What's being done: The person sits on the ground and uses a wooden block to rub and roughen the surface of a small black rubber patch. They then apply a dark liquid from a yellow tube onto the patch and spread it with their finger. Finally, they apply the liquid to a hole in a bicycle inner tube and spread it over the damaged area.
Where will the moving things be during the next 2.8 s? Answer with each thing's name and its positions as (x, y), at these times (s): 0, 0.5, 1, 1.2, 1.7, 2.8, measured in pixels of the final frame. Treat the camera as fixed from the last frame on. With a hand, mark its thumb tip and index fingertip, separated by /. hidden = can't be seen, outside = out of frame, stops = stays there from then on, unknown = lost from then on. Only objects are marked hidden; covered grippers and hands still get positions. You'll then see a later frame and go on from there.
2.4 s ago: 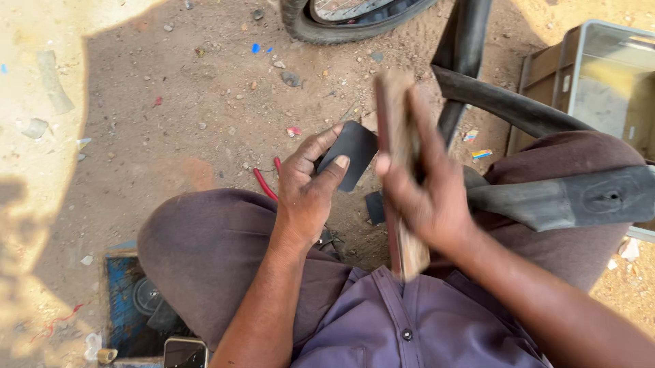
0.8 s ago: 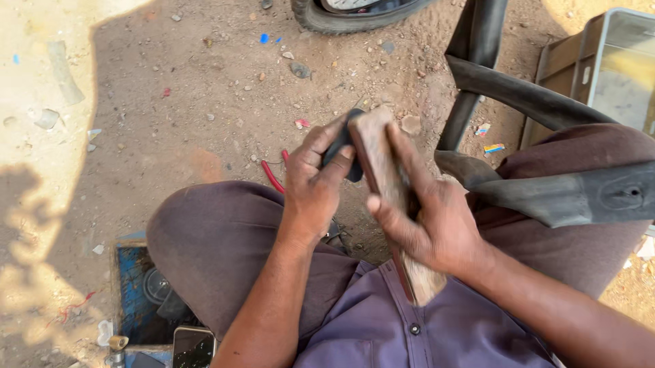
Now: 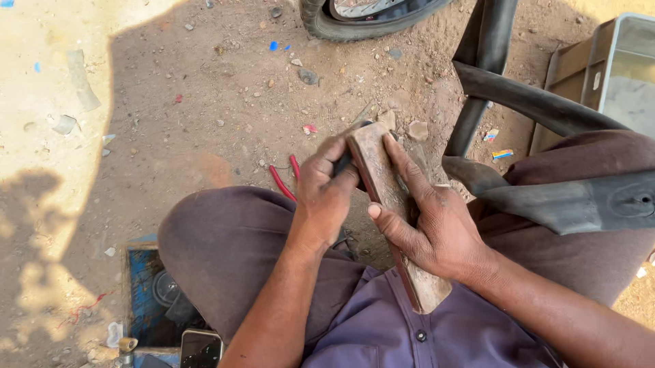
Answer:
wooden sanding block: (399, 215) (412, 131) (436, 90) (399, 206) (423, 106) (396, 193)
black rubber patch: (346, 155) (376, 193) (371, 186) (355, 177) (378, 204) (355, 179)
left hand: (365, 164)/(369, 136) (376, 193)/(386, 156) (366, 185)/(371, 151) (372, 176)/(376, 149) (377, 193)/(378, 168) (366, 174)/(367, 159)
right hand: (389, 188)/(413, 122) (403, 112)/(441, 56) (430, 75)/(472, 30) (384, 200)/(407, 128) (416, 79)/(452, 31) (380, 183)/(407, 120)

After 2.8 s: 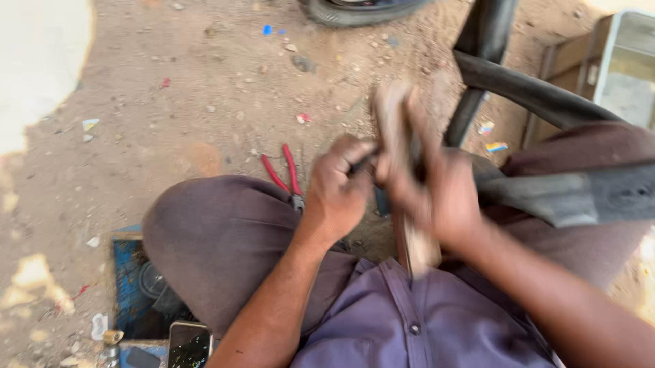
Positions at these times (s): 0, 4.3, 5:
wooden sanding block: (406, 179) hidden (414, 101)
black rubber patch: (363, 163) hidden (390, 184)
right hand: (389, 168)/(421, 101) (206, 268)/(188, 202) (402, 107)/(446, 34)

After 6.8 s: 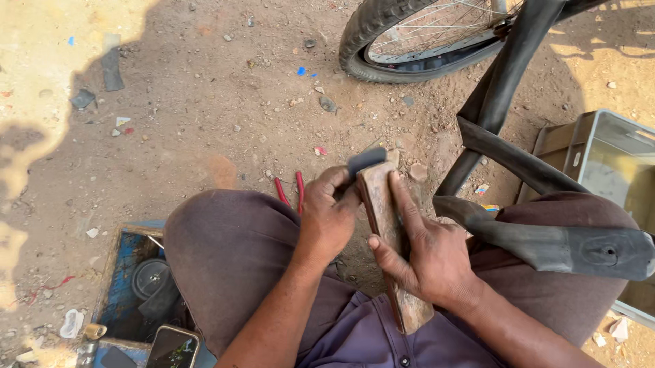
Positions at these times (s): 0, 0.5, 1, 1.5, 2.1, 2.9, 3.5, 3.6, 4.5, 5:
wooden sanding block: (394, 245) (417, 192) (449, 130) (421, 209) (437, 134) (437, 177) (398, 241) (418, 152) (436, 136) (424, 185)
black rubber patch: (365, 164) (336, 164) (375, 186) (364, 173) (392, 223) (348, 169) (352, 178) (378, 200) (370, 194) (339, 154)
left hand: (363, 193)/(363, 193) (343, 168)/(339, 163) (375, 201)/(381, 188) (375, 195)/(378, 164) (391, 221)/(395, 187) (353, 172)/(353, 168) (367, 188)/(372, 185) (377, 205)/(381, 203) (370, 205)/(374, 183) (350, 173)/(350, 160)
right hand: (384, 218)/(419, 153) (405, 176)/(448, 122) (432, 124)/(485, 82) (418, 179)/(462, 122) (430, 129)/(475, 87) (418, 165)/(463, 114) (387, 202)/(427, 138) (409, 151)/(452, 101) (418, 132)/(468, 86) (418, 163)/(465, 110)

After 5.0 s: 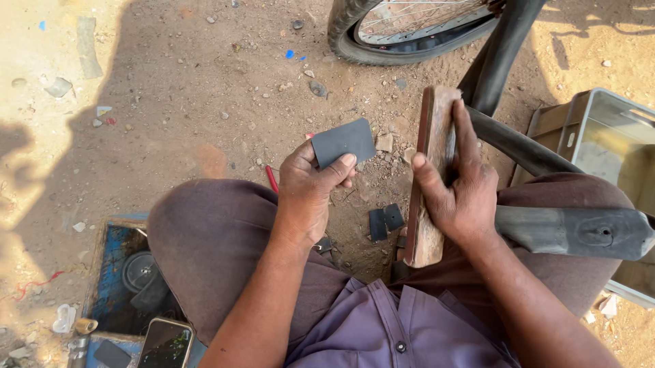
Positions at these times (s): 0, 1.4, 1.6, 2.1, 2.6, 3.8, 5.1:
wooden sanding block: (431, 176) (430, 143) (409, 159) (445, 97) (426, 170) (419, 160) (319, 254)
black rubber patch: (344, 144) (356, 158) (376, 185) (378, 184) (352, 162) (335, 147) (300, 155)
left hand: (355, 163)/(355, 150) (365, 176)/(368, 163) (377, 189)/(386, 176) (378, 193)/(384, 158) (366, 177)/(372, 158) (346, 163)/(346, 150) (308, 165)/(307, 154)
right hand: (425, 153)/(474, 99) (419, 128)/(470, 77) (401, 157)/(440, 100) (426, 107)/(469, 61) (406, 159)/(451, 104) (421, 131)/(442, 105) (349, 239)/(346, 211)

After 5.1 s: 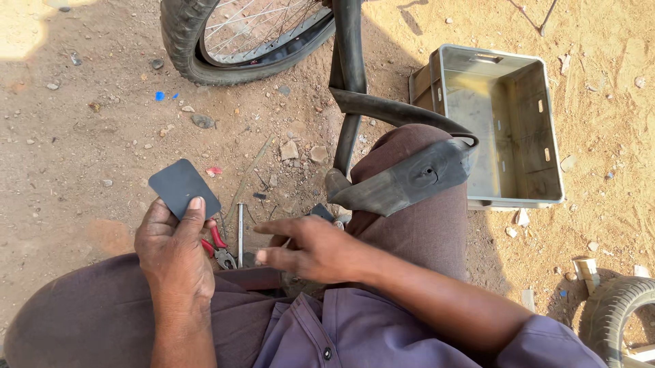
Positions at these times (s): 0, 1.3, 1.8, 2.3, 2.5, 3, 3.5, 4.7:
black rubber patch: (184, 190) (262, 188) (263, 186) (264, 195) (274, 192) (305, 176) (319, 184) (325, 174)
yellow and red glue tube: hidden hidden hidden outside outside outside hidden (407, 154)
left hand: (197, 198)/(193, 187) (222, 188)/(200, 178) (92, 217)/(55, 192) outside/(86, 355) outside (64, 358)/(63, 341) outside/(146, 357) (306, 159)/(315, 150)
right hand: (265, 259)/(259, 229) (275, 193)/(283, 197) (280, 192)/(283, 194) (275, 193)/(287, 191) (281, 187)/(294, 186) (313, 176)/(325, 176) (325, 185)/(338, 185) (344, 193)/(340, 187)

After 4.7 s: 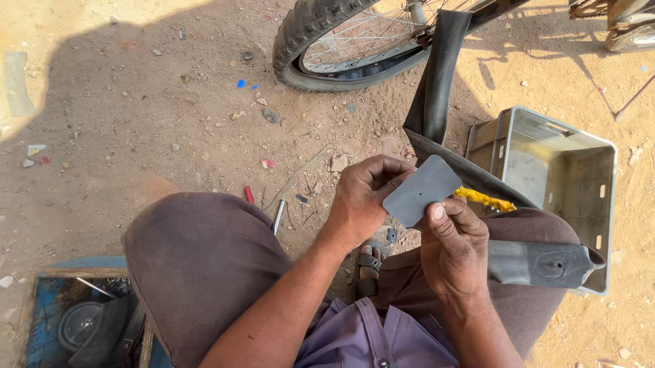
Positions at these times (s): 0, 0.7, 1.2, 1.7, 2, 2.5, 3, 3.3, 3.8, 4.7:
black rubber patch: (422, 191) (406, 192) (382, 186) (401, 208) (409, 213) (416, 210) hidden hidden hidden (379, 197)
yellow and red glue tube: (481, 198) (454, 190) (414, 181) (484, 172) (479, 176) (476, 210) (486, 213) (476, 214) stops
small black tube cap: hidden hidden hidden hidden hidden hidden (432, 208) hidden hidden (385, 160)
left hand: (410, 174)/(414, 169) (170, 199)/(149, 174) (314, 142)/(387, 127) (429, 202)/(420, 199) (448, 219)/(430, 207) (439, 220)/(434, 199) (441, 217)/(431, 196) (418, 186)/(417, 208) (422, 190)/(419, 190) (366, 152)/(384, 170)
right hand: (437, 212)/(434, 206) (425, 208)/(422, 209) (391, 205)/(385, 207) (452, 197)/(521, 154) (457, 202)/(487, 162) (514, 198)/(504, 177) (497, 202)/(475, 195) (484, 205)/(471, 191) (492, 199)/(476, 186) (448, 211)/(462, 214)

